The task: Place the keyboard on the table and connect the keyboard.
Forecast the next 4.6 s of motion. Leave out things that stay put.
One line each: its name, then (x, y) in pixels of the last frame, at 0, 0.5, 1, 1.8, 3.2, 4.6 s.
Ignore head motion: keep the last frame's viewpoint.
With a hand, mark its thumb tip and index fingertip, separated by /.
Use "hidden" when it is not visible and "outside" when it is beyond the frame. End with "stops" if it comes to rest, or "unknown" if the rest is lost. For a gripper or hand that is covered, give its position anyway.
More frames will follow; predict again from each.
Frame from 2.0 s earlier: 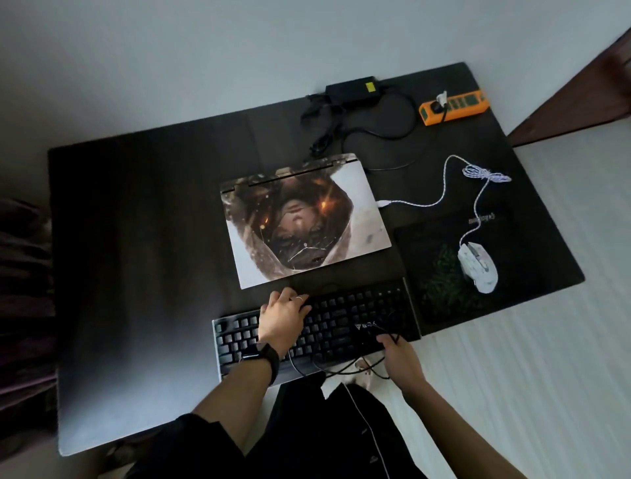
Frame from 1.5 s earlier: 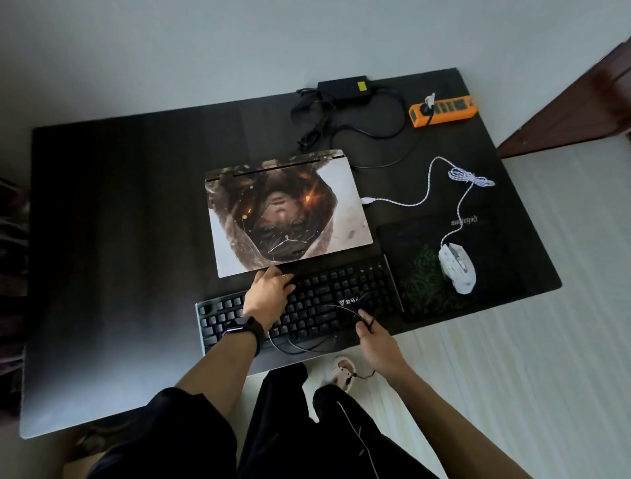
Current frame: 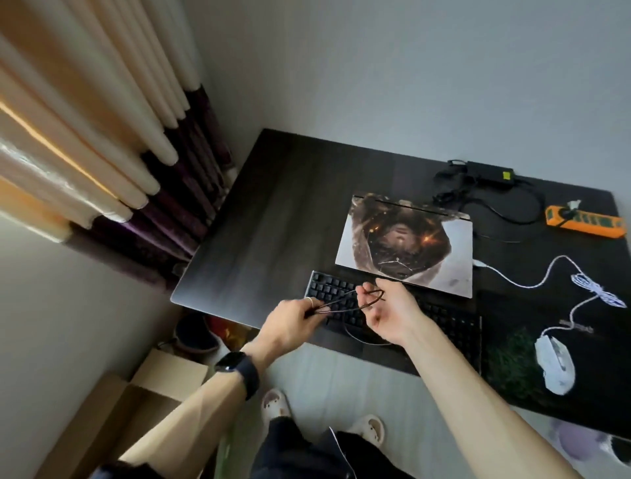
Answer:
black keyboard USB cable: (345, 302) (260, 223) (246, 154) (290, 182) (268, 185) (297, 167)
left hand: (327, 308)/(324, 312) (210, 227)/(221, 224) (205, 108)/(216, 116) (267, 148)/(277, 146) (246, 221)/(256, 221) (266, 154)/(266, 162)
right hand: (373, 283)/(364, 288) (338, 234)/(330, 245) (279, 167)/(270, 169) (338, 229)/(345, 240) (294, 212)/(304, 227) (330, 145)/(326, 149)

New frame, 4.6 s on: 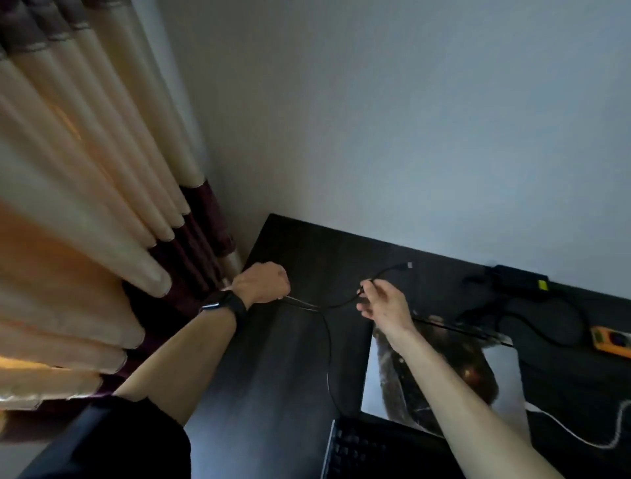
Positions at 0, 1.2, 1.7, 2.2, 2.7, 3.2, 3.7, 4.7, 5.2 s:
black keyboard USB cable: (323, 307) (311, 299) (313, 341) (313, 346) (324, 314) (313, 328) (314, 326) (311, 327) (308, 327)
left hand: (285, 288)/(284, 294) (319, 235)/(330, 231) (319, 276)/(318, 279) (348, 312)/(345, 316) (363, 369)/(361, 367) (349, 358)/(350, 356) (353, 358)/(358, 352) (360, 357)/(362, 352) (363, 357)/(362, 352)
right hand: (366, 282)/(360, 286) (331, 243)/(334, 233) (340, 287)/(339, 271) (352, 320)/(350, 319) (386, 356)/(389, 345) (384, 349)/(378, 331) stops

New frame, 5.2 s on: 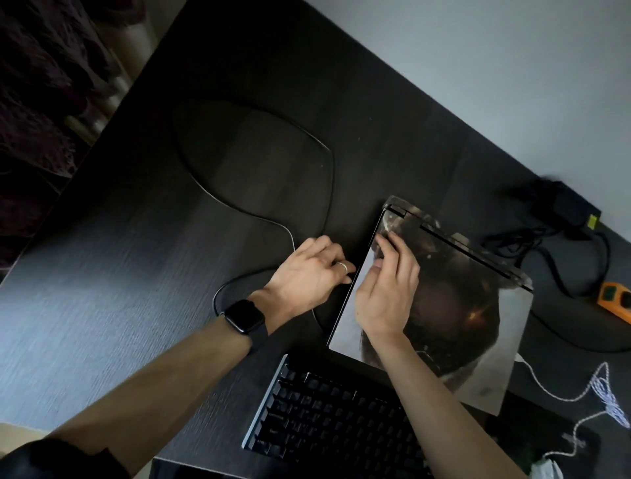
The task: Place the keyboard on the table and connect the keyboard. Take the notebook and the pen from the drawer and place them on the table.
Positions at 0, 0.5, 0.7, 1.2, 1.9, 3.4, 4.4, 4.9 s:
black keyboard USB cable: (266, 202) (250, 199) (250, 199) (250, 199) hidden hidden hidden hidden
left hand: (348, 273)/(347, 264) (301, 263)/(317, 238) (313, 258)/(326, 234) (343, 348)/(356, 319) outside unknown
right hand: (382, 264)/(380, 242) (381, 266)/(381, 241) (375, 269)/(380, 241) (390, 410)/(400, 383) outside unknown

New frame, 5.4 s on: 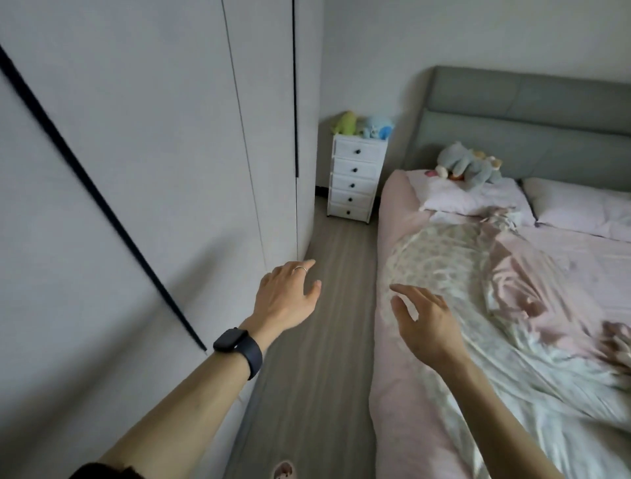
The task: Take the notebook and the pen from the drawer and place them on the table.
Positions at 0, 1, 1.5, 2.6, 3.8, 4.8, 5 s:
purple illustrated notebook: hidden hidden hidden hidden (348, 148) (351, 161) (352, 163)
left hand: (316, 280)/(310, 260) (363, 142)/(359, 140) (361, 124)/(358, 127) (358, 148)/(358, 150) (351, 157)/(349, 161) (345, 157)/(340, 161) (347, 159)/(340, 163)
right hand: (396, 300)/(390, 288) (391, 136)/(389, 136) (386, 123)/(385, 125) (377, 147)/(377, 144) (376, 149)/(378, 142) (366, 161)/(368, 164) (367, 160)/(369, 162)

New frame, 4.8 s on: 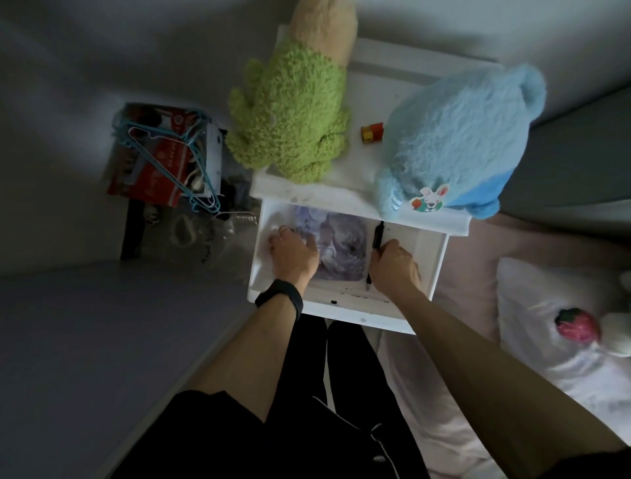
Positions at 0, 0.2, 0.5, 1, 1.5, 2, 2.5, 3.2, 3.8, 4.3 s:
white drawer with black knob: (345, 269) (345, 269) (345, 269) (345, 269) (345, 269) (352, 286) (355, 237) (354, 389) hidden hidden
purple illustrated notebook: (330, 244) (332, 245) (322, 251) (323, 266) (323, 297) (254, 468) (271, 403) outside outside outside
black pen: (375, 252) (376, 251) (379, 257) (403, 297) (436, 353) (355, 370) (379, 268) outside outside outside
left hand: (308, 233)/(293, 239) (317, 234)/(295, 239) (311, 236)/(296, 245) (281, 262)/(285, 275) (278, 308)/(276, 324) outside (257, 431)/(259, 424) outside outside outside
right hand: (379, 249)/(385, 255) (383, 250)/(388, 246) (374, 251)/(382, 256) (400, 296)/(394, 293) (444, 328)/(422, 343) (356, 348)/(351, 358) (373, 252)/(376, 237) outside outside outside

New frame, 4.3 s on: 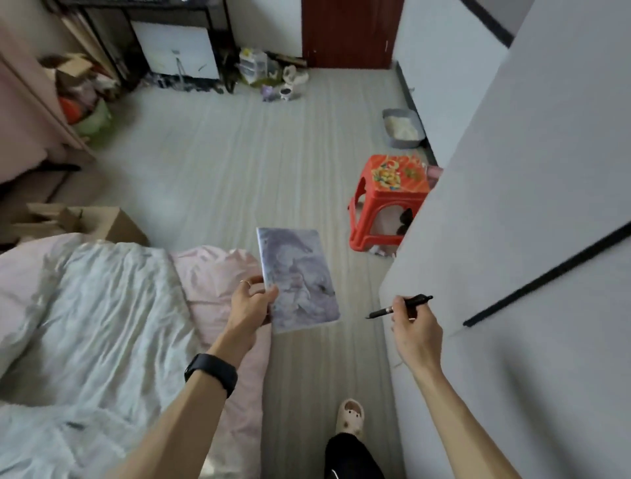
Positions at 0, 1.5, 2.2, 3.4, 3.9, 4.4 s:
purple illustrated notebook: (298, 279) (166, 0) outside outside outside outside
black pen: (399, 307) outside outside outside outside outside
left hand: (275, 288)/(269, 283) (156, 1)/(152, 4) outside outside outside outside
right hand: (397, 298)/(391, 310) outside outside outside outside outside

